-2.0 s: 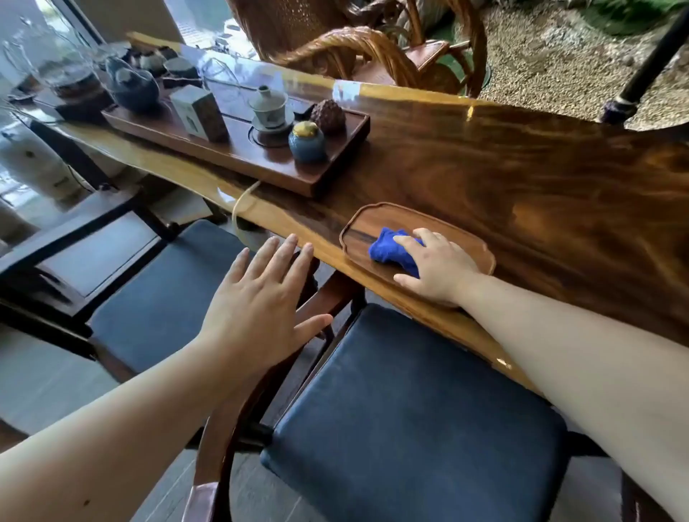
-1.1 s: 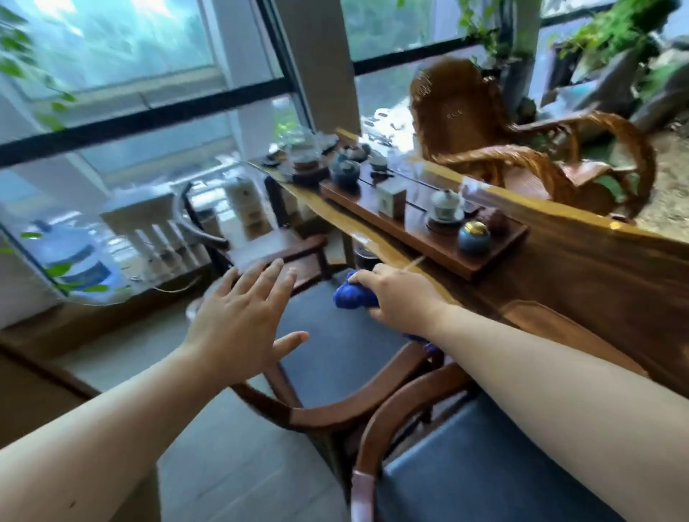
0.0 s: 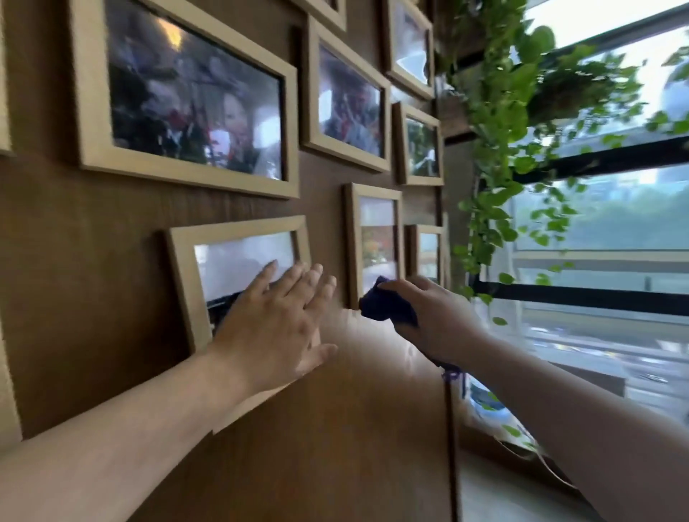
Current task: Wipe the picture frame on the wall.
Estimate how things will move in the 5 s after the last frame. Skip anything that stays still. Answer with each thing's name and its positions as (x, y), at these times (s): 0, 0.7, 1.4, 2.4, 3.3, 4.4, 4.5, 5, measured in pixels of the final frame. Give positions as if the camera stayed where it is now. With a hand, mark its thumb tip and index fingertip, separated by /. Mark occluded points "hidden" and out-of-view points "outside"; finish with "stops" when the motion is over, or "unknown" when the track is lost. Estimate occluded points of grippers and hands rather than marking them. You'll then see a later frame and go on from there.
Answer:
blue cloth: (388, 305) (237, 269) (293, 301) (251, 382) (374, 282) (373, 219) (374, 219) (374, 227)
left hand: (340, 343)/(328, 274) (210, 328)/(188, 232) (217, 324)/(188, 227) (213, 328)/(188, 229) (334, 291)/(321, 219) (367, 239)/(368, 179) (372, 239)/(366, 179) (375, 240)/(361, 183)
right hand: (393, 317)/(380, 281) (242, 295)/(229, 258) (298, 325)/(286, 296) (269, 399)/(240, 376) (381, 304)/(370, 275) (364, 226)/(368, 202) (370, 227)/(369, 206) (374, 236)/(372, 218)

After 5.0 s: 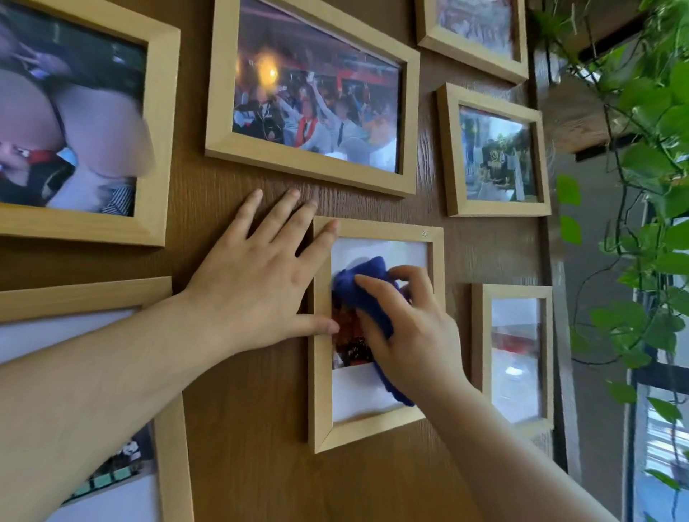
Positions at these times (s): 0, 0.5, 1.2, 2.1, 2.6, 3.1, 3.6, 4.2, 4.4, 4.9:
blue cloth: (364, 292) (376, 341) (399, 389) (536, 373) (510, 335) (538, 343) (536, 379) (523, 411) (513, 421) (555, 417)
left hand: (345, 321)/(333, 214) (344, 321)/(334, 210) (345, 322)/(333, 212) (475, 349)/(476, 261) (492, 346)/(500, 276) stops
right hand: (360, 310)/(362, 275) (373, 366)/(371, 332) (409, 413)/(390, 384) (527, 373)/(530, 344) (507, 333)/(509, 307) (532, 338)/(535, 317) (531, 376)/(533, 354) (517, 415)/(512, 388) (515, 435)/(509, 406) (557, 422)/(551, 402)

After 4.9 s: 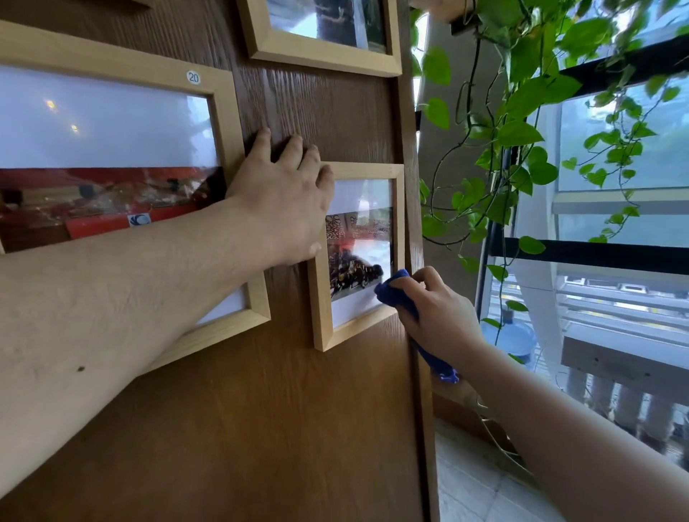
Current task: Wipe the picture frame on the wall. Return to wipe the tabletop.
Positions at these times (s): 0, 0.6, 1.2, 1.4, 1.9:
blue cloth: (398, 298) (536, 425) hidden hidden hidden
left hand: (328, 238)/(330, 155) (465, 400)/(471, 289) unknown
right hand: (399, 303)/(395, 285) (533, 446)/(532, 399) unknown

